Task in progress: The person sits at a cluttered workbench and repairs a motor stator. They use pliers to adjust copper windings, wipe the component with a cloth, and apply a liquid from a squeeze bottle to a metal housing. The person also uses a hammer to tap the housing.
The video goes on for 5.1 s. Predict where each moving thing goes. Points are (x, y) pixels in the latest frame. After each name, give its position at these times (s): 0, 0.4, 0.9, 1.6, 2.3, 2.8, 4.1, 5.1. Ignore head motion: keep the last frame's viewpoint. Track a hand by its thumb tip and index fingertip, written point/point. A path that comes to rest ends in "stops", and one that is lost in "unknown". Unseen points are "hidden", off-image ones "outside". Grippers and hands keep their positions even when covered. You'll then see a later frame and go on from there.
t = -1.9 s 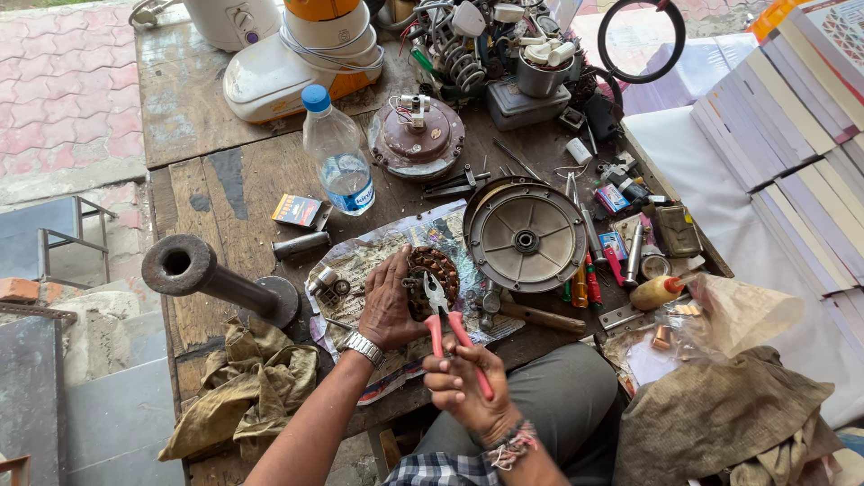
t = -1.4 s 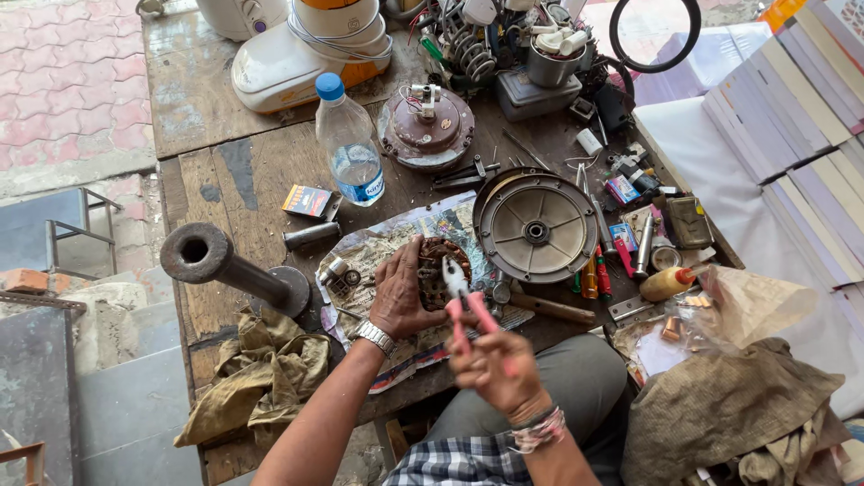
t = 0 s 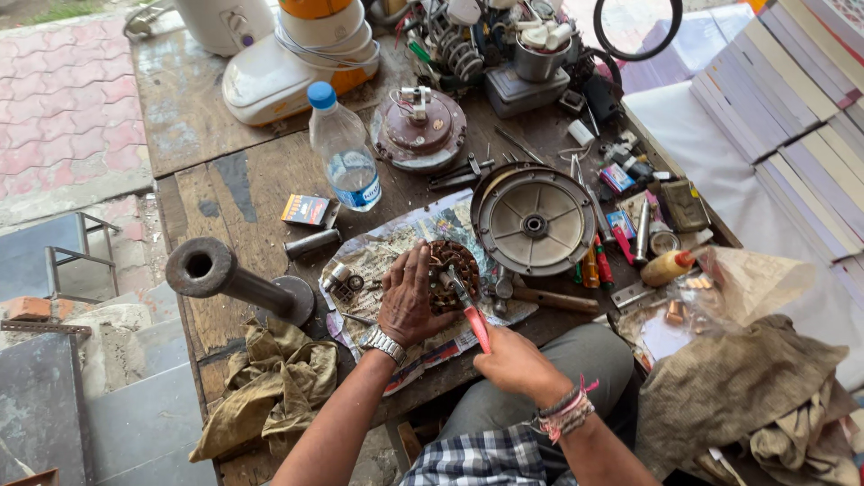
red-handled pliers: (471, 311) (484, 294) (510, 262) (489, 227) (553, 281) (538, 309) (544, 308) (546, 306)
copper-wound motor stator: (450, 275) (445, 272) (449, 275) (448, 276) (439, 267) (439, 267) (440, 265) (412, 221)
left hand: (458, 317)/(422, 243) (457, 314)/(415, 239) (452, 318)/(419, 239) (451, 317)/(419, 240) (454, 302)/(398, 233) (452, 301)/(400, 234) (437, 275)/(430, 250) (394, 219)/(405, 231)
right hand: (482, 357)/(480, 335) (504, 328)/(488, 298) (527, 298)/(515, 262) (505, 245)/(497, 220) (606, 301)/(592, 279) (571, 295)/(559, 295) (521, 319)/(518, 307) (524, 316)/(521, 305)

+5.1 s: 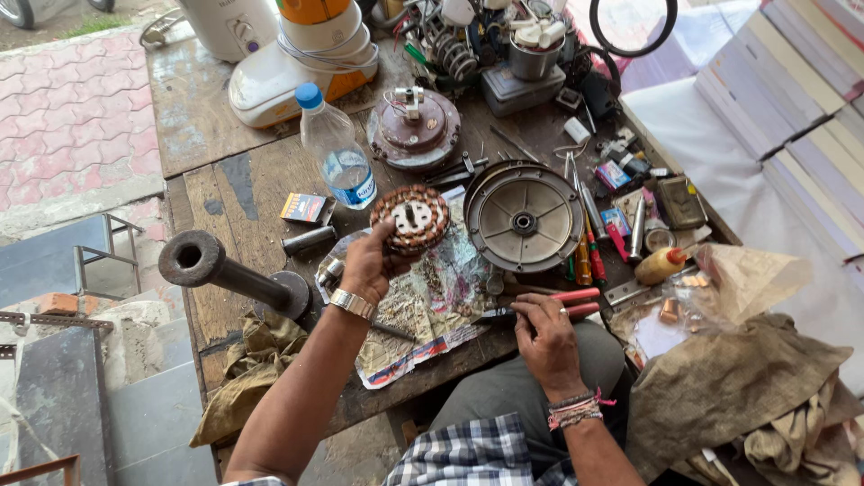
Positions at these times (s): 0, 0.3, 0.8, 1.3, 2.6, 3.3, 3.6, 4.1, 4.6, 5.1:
copper-wound motor stator: (410, 220) (418, 221) (399, 223) (403, 236) (415, 198) (435, 196) (435, 193) (423, 250) (403, 290) (403, 301)
left hand: (392, 218)/(404, 229) (400, 217)/(410, 227) (381, 221)/(394, 231) (381, 242)/(393, 247) (396, 196)/(405, 204) (418, 189)/(430, 198) (422, 185)/(433, 193) (413, 262)/(399, 258) (390, 317)/(383, 290) (372, 301)/(360, 265)

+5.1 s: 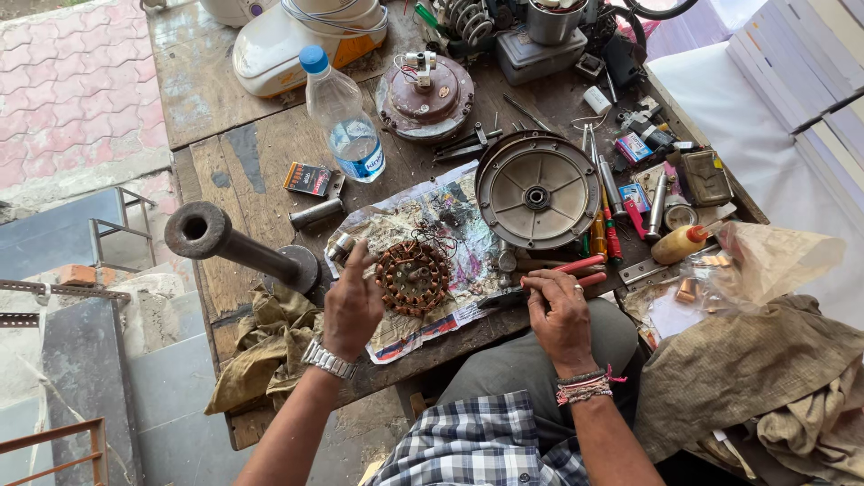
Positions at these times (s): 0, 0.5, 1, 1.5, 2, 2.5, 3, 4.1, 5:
red-handled pliers: (548, 283) (554, 281) (629, 272) (623, 280) stops
round gray metal housing cover: (537, 194) (537, 194) (537, 194) (531, 196) (506, 242) stops
yellowish squeeze bottle with red cap: (678, 244) (678, 244) (678, 244) (678, 244) (678, 244) (674, 242) (673, 226) (542, 257) (554, 252)
left hand: (380, 276)/(369, 240) (422, 283)/(415, 269) (421, 284)/(413, 273) (419, 288)/(411, 274) (501, 324)/(500, 291) (496, 321)/(495, 291) (500, 322)/(503, 295) (484, 307)/(494, 289) (484, 307)/(495, 290)
right hand: (531, 289)/(526, 280) (516, 302)/(508, 279) (578, 270)/(592, 251) (549, 235)/(552, 234) (536, 282)/(544, 266) (656, 250)/(709, 233) (639, 221)/(676, 199) (533, 272)/(552, 242) (543, 265)/(562, 235)

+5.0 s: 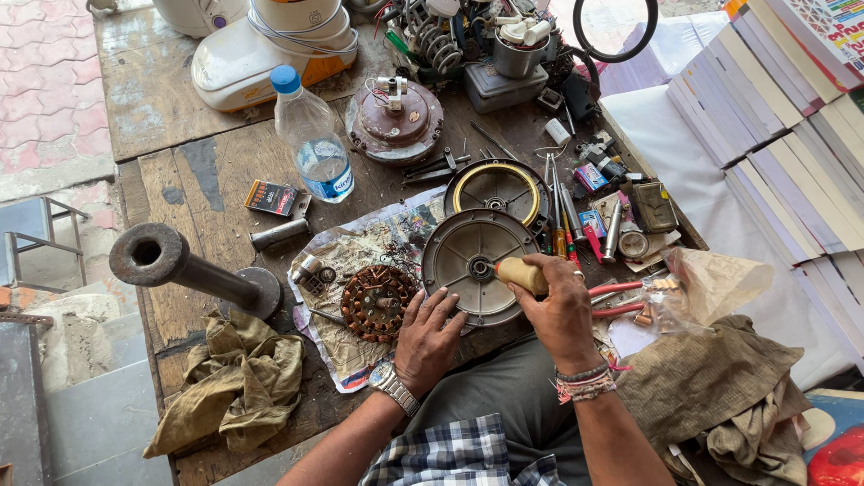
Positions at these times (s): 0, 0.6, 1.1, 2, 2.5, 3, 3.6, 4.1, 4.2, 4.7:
round gray metal housing cover: (481, 267) (480, 266) (474, 267) (473, 267) (479, 263) (451, 253) (458, 284) (440, 307) (454, 299) (437, 285)
yellowish squeeze bottle with red cap: (522, 275) (510, 271) (649, 275) (598, 262) stops
left hand: (452, 328)/(462, 312) (452, 327)/(462, 311) (464, 333)/(463, 313) (475, 289)/(472, 275) (469, 274)/(476, 289) (443, 292)/(476, 258) (402, 277)/(470, 291) (383, 281)/(444, 339) (393, 292)/(446, 335) (379, 249)/(427, 302)
right hand: (510, 287)/(528, 258) (499, 284)/(518, 255) (646, 282)/(679, 279) (512, 282)/(534, 281) (513, 303)/(523, 278) (488, 302)/(502, 268) (463, 347)/(484, 235) (441, 362)/(468, 254) (442, 354)/(453, 264) (471, 252)/(449, 264)

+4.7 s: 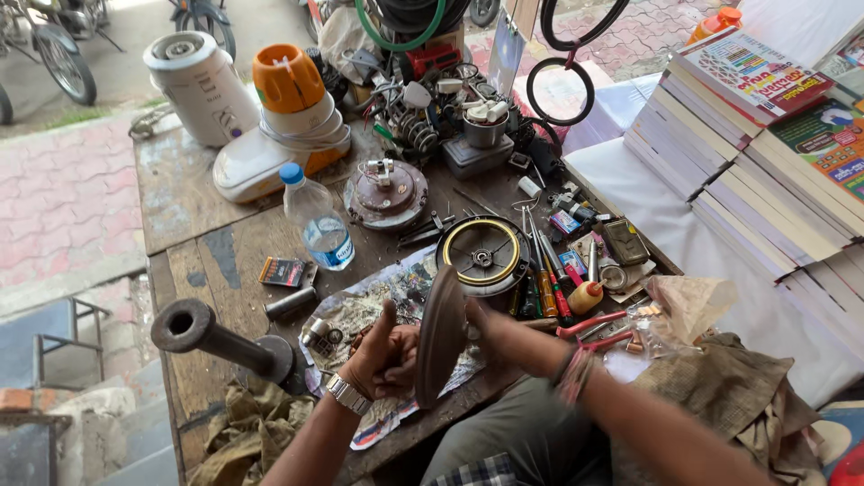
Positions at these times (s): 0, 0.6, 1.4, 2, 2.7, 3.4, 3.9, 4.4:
round gray metal housing cover: (440, 336) (422, 300) (425, 300) (426, 301) (428, 299) (431, 302) (430, 303) (443, 310)
left hand: (382, 308)/(431, 353) (368, 278)/(394, 331) (372, 277)/(431, 314) (370, 277)/(438, 305) (372, 278)/(439, 296) (375, 278)/(442, 295) (376, 279)/(444, 296) (393, 287)/(455, 305)
right hand: (466, 301)/(450, 316) (475, 355)/(481, 363) (477, 349)/(487, 359) (476, 347)/(483, 356) (478, 347)/(485, 355) (479, 347)/(486, 357) (479, 346)/(485, 356) (479, 337)/(479, 294)

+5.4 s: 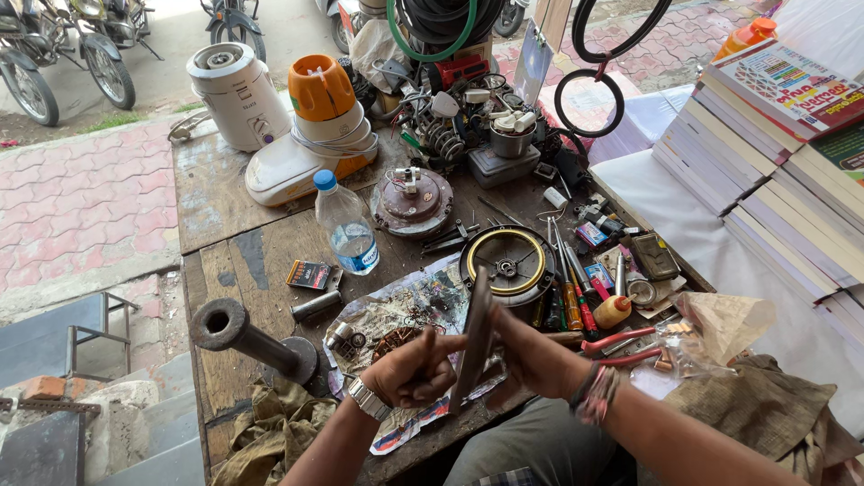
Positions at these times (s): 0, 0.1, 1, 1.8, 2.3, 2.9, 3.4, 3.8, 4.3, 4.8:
round gray metal housing cover: (473, 340) (466, 338) (463, 306) (470, 309) (470, 308) (482, 305) stops
left hand: (421, 323)/(482, 350) (410, 313)/(468, 363) (404, 278)/(472, 310) (414, 281)/(481, 303) (414, 281)/(484, 300) (429, 281)/(490, 296) (439, 286)/(492, 297) (453, 286)/(499, 299) (460, 280)/(486, 301) (461, 280)/(484, 301)
right hand: (494, 319)/(461, 308) (474, 372)/(474, 300) (567, 349)/(514, 380) (548, 353)/(509, 368) (547, 357)/(507, 369) (550, 355)/(509, 366) (558, 358)/(510, 366) (559, 352)/(540, 343) (595, 319)/(658, 306) (589, 311)/(628, 300)

